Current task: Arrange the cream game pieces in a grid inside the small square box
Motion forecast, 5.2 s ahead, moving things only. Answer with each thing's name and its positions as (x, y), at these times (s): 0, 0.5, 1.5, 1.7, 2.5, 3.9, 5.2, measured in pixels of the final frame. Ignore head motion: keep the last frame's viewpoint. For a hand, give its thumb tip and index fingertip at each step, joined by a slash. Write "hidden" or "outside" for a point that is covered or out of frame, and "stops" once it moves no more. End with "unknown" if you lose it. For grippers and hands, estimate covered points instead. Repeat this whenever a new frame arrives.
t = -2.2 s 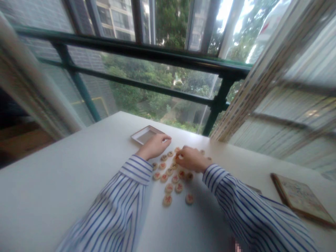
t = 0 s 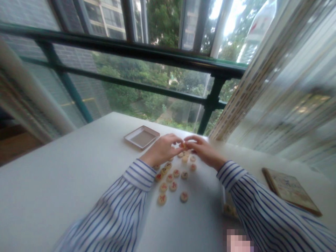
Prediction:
round cream game piece: (185, 160) (185, 160) (185, 160) (185, 160) (186, 157) (191, 144) (201, 155)
left hand: (185, 149)/(184, 144) (180, 160)/(180, 157) (179, 161)/(177, 161) (179, 162)/(178, 160) (177, 157)/(181, 152) (190, 149)/(191, 143) (201, 160)/(200, 155)
right hand: (186, 144)/(184, 142) (191, 145)/(190, 146) (188, 162)/(184, 159) (188, 162)/(185, 159) (188, 162)/(187, 159) (194, 147)/(189, 146) (205, 158)/(201, 154)

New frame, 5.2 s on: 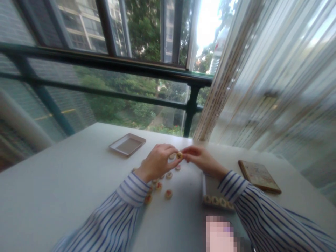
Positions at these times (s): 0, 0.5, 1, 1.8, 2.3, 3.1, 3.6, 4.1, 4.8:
round cream game piece: (180, 155) (185, 159) (192, 163) (200, 170) (203, 174) (202, 178) (203, 179) (206, 179) (209, 185)
left hand: (180, 159)/(181, 155) (185, 164)/(186, 158) (194, 168)/(194, 162) (205, 175)/(204, 171) (204, 176)/(205, 174) (200, 176)/(201, 174) (202, 176)/(202, 177) (202, 178)/(203, 176) (201, 187)/(203, 183)
right hand: (183, 156)/(180, 154) (188, 161)/(186, 159) (197, 166)/(194, 164) (205, 175)/(202, 174) (207, 180)/(205, 180) (208, 185)/(203, 179) (207, 187)/(204, 180) (210, 186)/(206, 181) (212, 190)/(210, 186)

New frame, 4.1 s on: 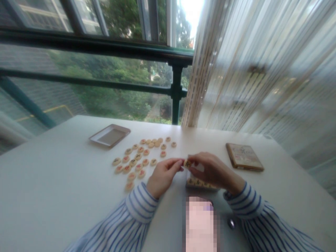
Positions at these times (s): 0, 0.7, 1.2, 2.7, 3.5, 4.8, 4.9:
round cream game piece: (187, 164) (192, 169) (192, 171) (192, 172) stops
left hand: (183, 163)/(186, 162) (184, 172)/(187, 167) (185, 175)/(188, 170) (185, 177)/(189, 171) (185, 176)/(190, 171) (184, 173)/(188, 167) (184, 171)/(187, 166)
right hand: (191, 171)/(188, 166) (195, 173)/(193, 170) (194, 174)/(194, 173) (194, 176)/(193, 175) (195, 176)/(193, 176) (197, 164)/(197, 166) (197, 163)/(197, 165)

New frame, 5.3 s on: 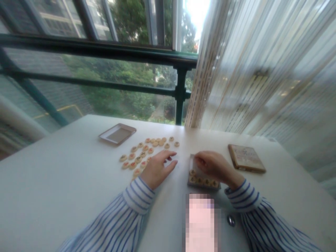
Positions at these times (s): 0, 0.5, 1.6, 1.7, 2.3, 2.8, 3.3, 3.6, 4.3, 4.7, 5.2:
round cream game piece: (158, 161) (158, 161) (158, 161) (157, 161) (158, 156) (162, 156) (167, 157) (172, 158) (187, 157) (190, 161) (193, 164)
left hand: (176, 161)/(177, 155) (157, 155)/(157, 149) (158, 163)/(161, 155) (158, 162)/(161, 154) (158, 159)/(161, 150) (162, 158)/(163, 149) (166, 160)/(168, 150) (171, 162)/(172, 151) (186, 161)/(188, 150) (190, 166)/(191, 156) (193, 170)/(192, 161)
right hand: (198, 162)/(197, 162) (199, 160)/(196, 159) (171, 163)/(170, 163) (171, 164)/(169, 163) (175, 161)/(173, 161) (182, 161)/(179, 160) (190, 160)/(186, 159) (193, 161)/(190, 160) (200, 160)/(197, 160) (200, 164)/(196, 163) (196, 166)/(193, 165)

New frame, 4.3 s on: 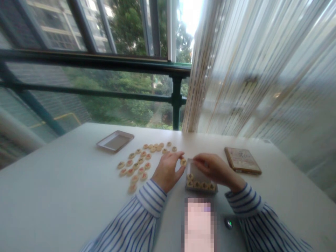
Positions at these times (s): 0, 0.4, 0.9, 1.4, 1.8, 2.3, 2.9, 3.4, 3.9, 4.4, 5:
round cream game piece: (183, 162) (187, 166) (190, 168) (189, 168) (190, 168) (190, 169) (189, 169) (190, 169) (198, 169) (197, 176) (198, 176)
left hand: (183, 166)/(184, 155) (187, 171)/(187, 161) (190, 174)/(189, 165) (189, 169)/(189, 167) (190, 170)/(190, 168) (191, 173)/(189, 170) (188, 168)/(187, 167) (188, 168)/(188, 169) (186, 170)/(186, 168) (186, 174)/(186, 170) (186, 175)/(186, 171)
right hand: (196, 164)/(193, 164) (196, 168)/(193, 167) (193, 170)/(189, 169) (193, 168)/(189, 168) (191, 172)/(190, 170) (192, 170)/(189, 172) (191, 174)/(189, 169) (192, 175)/(190, 171) (200, 175)/(199, 176) (199, 179)/(201, 180) (200, 180)/(202, 181)

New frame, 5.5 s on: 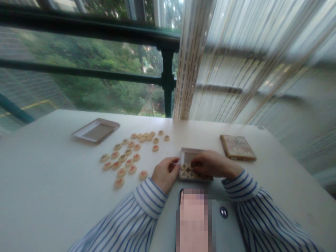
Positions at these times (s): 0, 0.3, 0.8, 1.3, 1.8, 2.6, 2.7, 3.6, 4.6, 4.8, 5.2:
round cream game piece: (156, 141) (156, 141) (156, 141) (156, 141) (156, 141) (156, 141) (156, 141) (155, 140) (155, 137) (156, 134) (157, 132)
left hand: (180, 166)/(180, 161) (180, 165)/(181, 160) (180, 166)/(180, 161) (180, 165)/(180, 161) (179, 165)/(180, 161) (176, 159)/(175, 156) (174, 156)/(173, 152) (156, 140)/(159, 135) (156, 139)/(159, 134) (156, 137)/(160, 131) (157, 134)/(160, 127)
right hand: (196, 169)/(195, 169) (195, 169)/(195, 170) (195, 170)/(195, 170) (196, 170)/(195, 169) (197, 168)/(197, 168) (199, 158)/(200, 160) (199, 157)/(199, 160) (181, 142)/(180, 144) (178, 144)/(175, 144) (178, 144)/(176, 145) (180, 144)/(178, 145)

